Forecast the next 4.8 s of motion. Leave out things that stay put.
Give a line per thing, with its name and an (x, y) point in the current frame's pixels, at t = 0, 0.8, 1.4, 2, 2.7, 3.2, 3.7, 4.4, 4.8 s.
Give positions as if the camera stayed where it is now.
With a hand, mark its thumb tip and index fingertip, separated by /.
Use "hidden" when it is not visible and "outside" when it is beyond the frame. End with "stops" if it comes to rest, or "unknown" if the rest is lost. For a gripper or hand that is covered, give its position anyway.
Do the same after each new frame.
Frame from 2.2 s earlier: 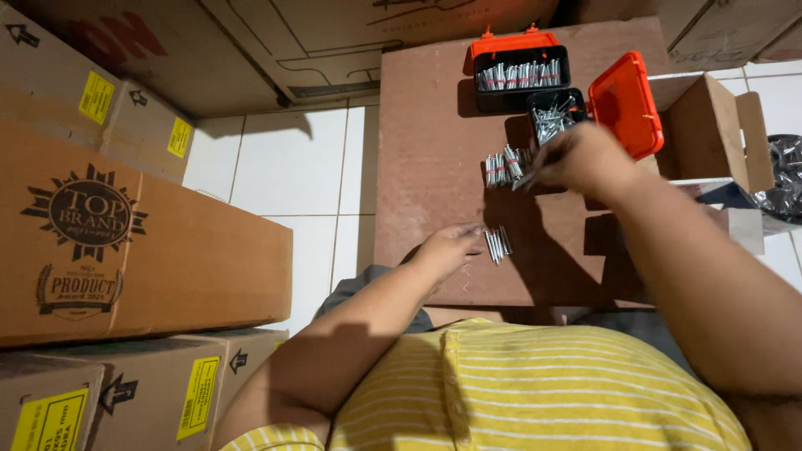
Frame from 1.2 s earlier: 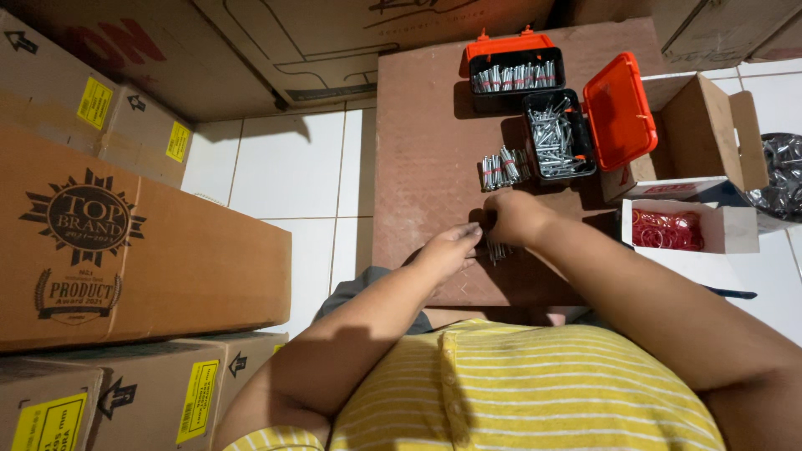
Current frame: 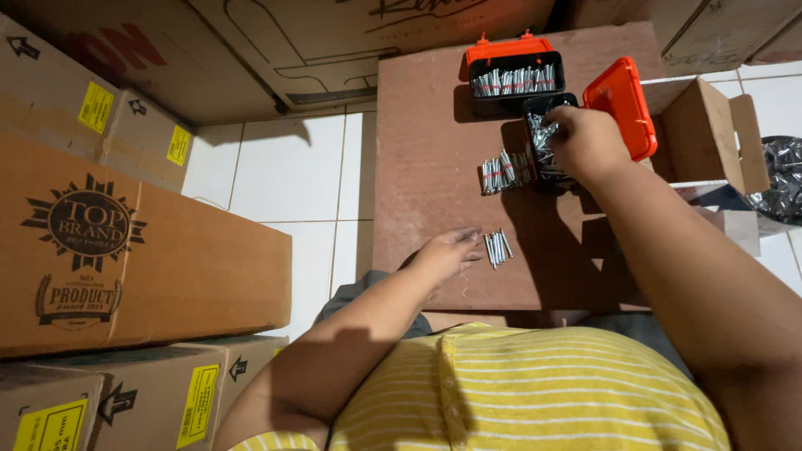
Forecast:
bunch of silver nails: (497, 248) (497, 248) (497, 248) (493, 246) (489, 251) (485, 242) (475, 249) stops
left hand: (476, 235)/(476, 225) (484, 239)/(483, 230) (493, 247)/(489, 236) (492, 248)/(487, 240) (487, 253)/(483, 240) (482, 239)/(484, 229) (491, 234)/(495, 235) (484, 244)/(485, 246) (489, 250)/(492, 249)
right hand: (550, 142)/(546, 120) (496, 237)/(498, 224) (517, 240)/(521, 227) (496, 249)/(503, 239) (489, 256)/(494, 247) (486, 245)/(490, 231) (480, 248)/(482, 236) (476, 278)/(474, 226) (476, 279)/(473, 226)

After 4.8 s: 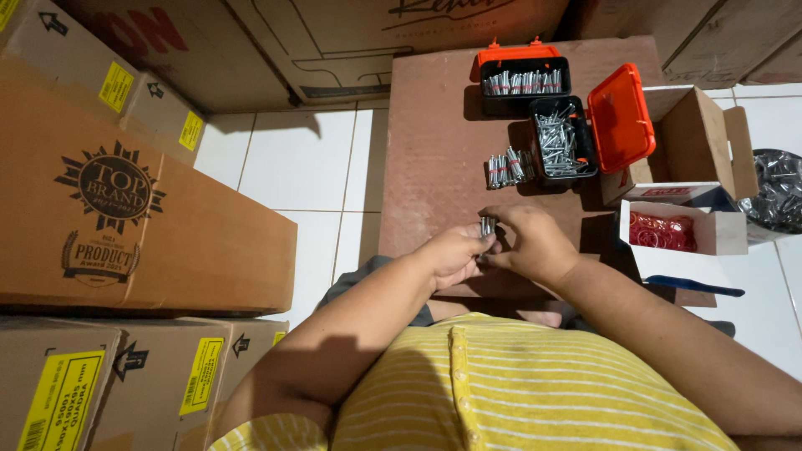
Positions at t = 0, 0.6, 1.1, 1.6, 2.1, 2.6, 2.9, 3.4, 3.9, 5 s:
bunch of silver nails: (486, 232) (483, 235) (484, 238) (494, 240) (502, 230) (506, 232) (505, 235) (496, 235) (500, 239) (506, 233)
left hand: (496, 236)/(498, 236) (493, 237)/(490, 239) (489, 256)/(484, 250) (500, 263)/(493, 229) (491, 248)/(483, 241) (488, 255)/(486, 246) (498, 255)/(489, 251) (495, 245)/(485, 250) (499, 247)/(486, 253) (507, 242)/(517, 245)
right hand: (483, 260)/(482, 210) (485, 269)/(482, 212) (483, 250)/(479, 226) (480, 254)/(481, 242) (487, 236)/(491, 227) (493, 235)/(497, 228) (493, 241)/(496, 235) (647, 206)/(652, 208) (667, 229)/(656, 224) (523, 238)/(520, 229)

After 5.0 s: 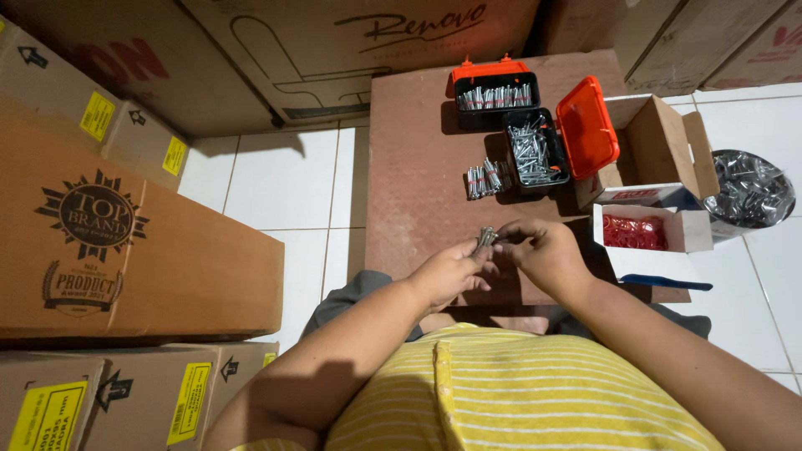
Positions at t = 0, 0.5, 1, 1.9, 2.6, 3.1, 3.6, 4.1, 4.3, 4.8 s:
bunch of silver nails: (484, 241) (482, 237) (478, 234) (455, 217) (487, 241) (489, 245) (481, 231) (489, 241) stops
red rubber band: (499, 239) (496, 241) (490, 232) (456, 222) (486, 242) (485, 246) (485, 237) (485, 243) stops
left hand: (486, 249)/(496, 251) (486, 246)/(492, 254) (486, 241)/(485, 257) (462, 224)/(468, 234) (485, 250)/(485, 245) (490, 253)/(479, 254) (483, 239)/(487, 249) (486, 256)/(486, 263) (492, 254)/(487, 255) (488, 255)/(485, 269)
right hand: (500, 244)/(497, 235) (494, 246)/(496, 239) (513, 239)/(493, 223) (507, 255)/(508, 261) (503, 240)/(496, 221) (500, 243)/(493, 227) (507, 238)/(506, 223) (484, 248)/(483, 233) (485, 246)/(484, 234) (481, 253)/(483, 244)

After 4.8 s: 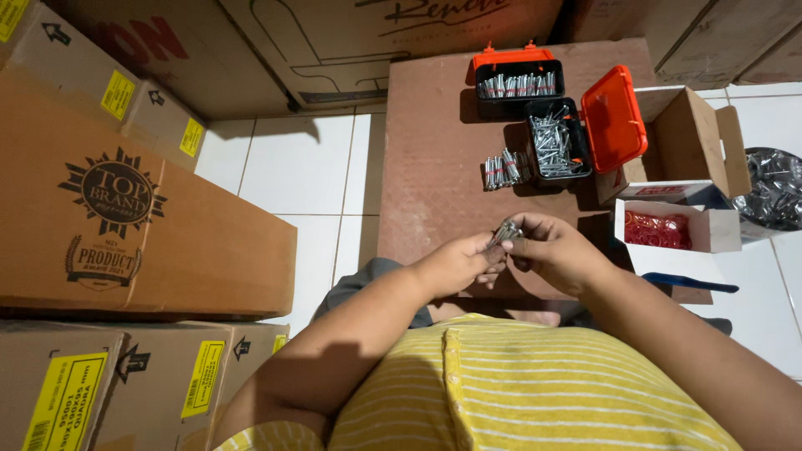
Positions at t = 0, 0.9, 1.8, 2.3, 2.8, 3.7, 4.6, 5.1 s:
bunch of silver nails: (504, 234) (488, 215) (511, 234) (487, 212) (489, 214) (506, 231) (486, 206) (503, 229)
red rubber band: (500, 238) (484, 221) (501, 234) (485, 217) (485, 221) (499, 232) (483, 213) (496, 229)
left hand: (505, 247)/(501, 261) (482, 225)/(488, 213) (499, 253)/(493, 261) (486, 224)/(500, 220) (489, 222)/(494, 233) (501, 241)/(502, 239) (484, 218)/(491, 224) (481, 236)/(488, 233)
right hand: (498, 245)/(499, 236) (535, 235)/(515, 201) (498, 247)/(502, 226) (514, 253)/(509, 251) (556, 229)/(557, 245) (506, 249)/(505, 217) (552, 221)/(547, 233) (520, 240)/(509, 209)

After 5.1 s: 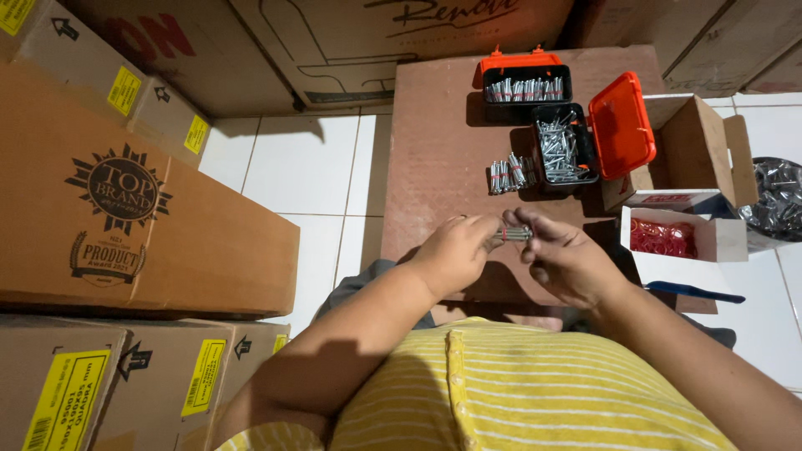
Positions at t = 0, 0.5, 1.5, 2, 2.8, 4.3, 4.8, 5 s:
bunch of silver nails: (511, 233) (516, 242) (497, 215) (506, 231) (512, 245) (495, 177) (505, 174) (509, 173)
red rubber band: (504, 233) (510, 244) (494, 220) (511, 229) (505, 245) hidden hidden hidden
left hand: (488, 240)/(495, 237) (494, 254)/(497, 249) (490, 231)/(498, 232) (479, 238)/(499, 221) (482, 252)/(488, 249) (461, 252)/(455, 238) (466, 253)/(463, 233) (467, 257)/(459, 240)
right hand: (528, 245)/(518, 214) (513, 257)/(516, 231) (524, 251)/(533, 261) (536, 238)/(518, 213) (506, 256)/(508, 236) (506, 176)/(509, 171) (496, 179)/(500, 173) (502, 192)/(511, 177)

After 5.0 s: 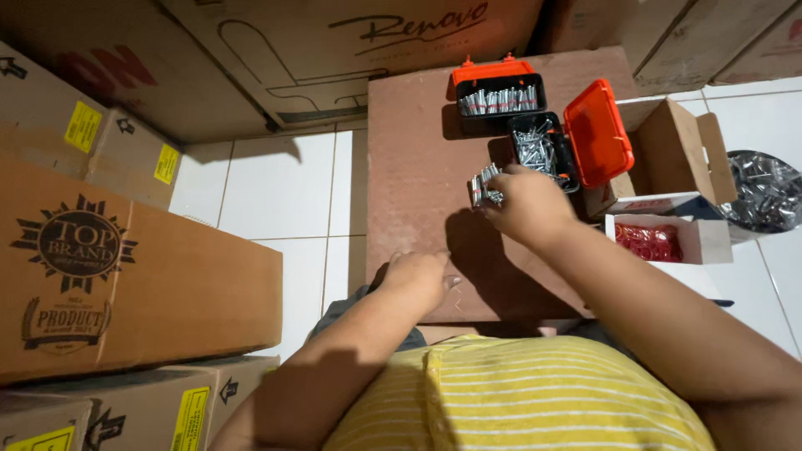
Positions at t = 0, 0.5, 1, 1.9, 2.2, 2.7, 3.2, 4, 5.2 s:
pair of silver nails: hidden hidden hidden hidden (532, 146) (484, 253) (483, 255) (476, 255) (476, 255)
left hand: (456, 279)/(446, 260) (461, 285)/(439, 274) (458, 291)/(438, 266) (459, 290)/(435, 269) (459, 289)/(436, 270) (467, 252)/(468, 244) (478, 256)/(472, 249) (465, 258)/(462, 249) (467, 256)/(461, 247)
right hand: (486, 209)/(494, 192) (648, 236)/(646, 230) (537, 170)/(538, 166) (541, 165)/(529, 164) (533, 155)/(530, 147) (476, 250)/(482, 243) (481, 257)/(488, 242) (531, 161)/(531, 150) (539, 154)/(547, 143)

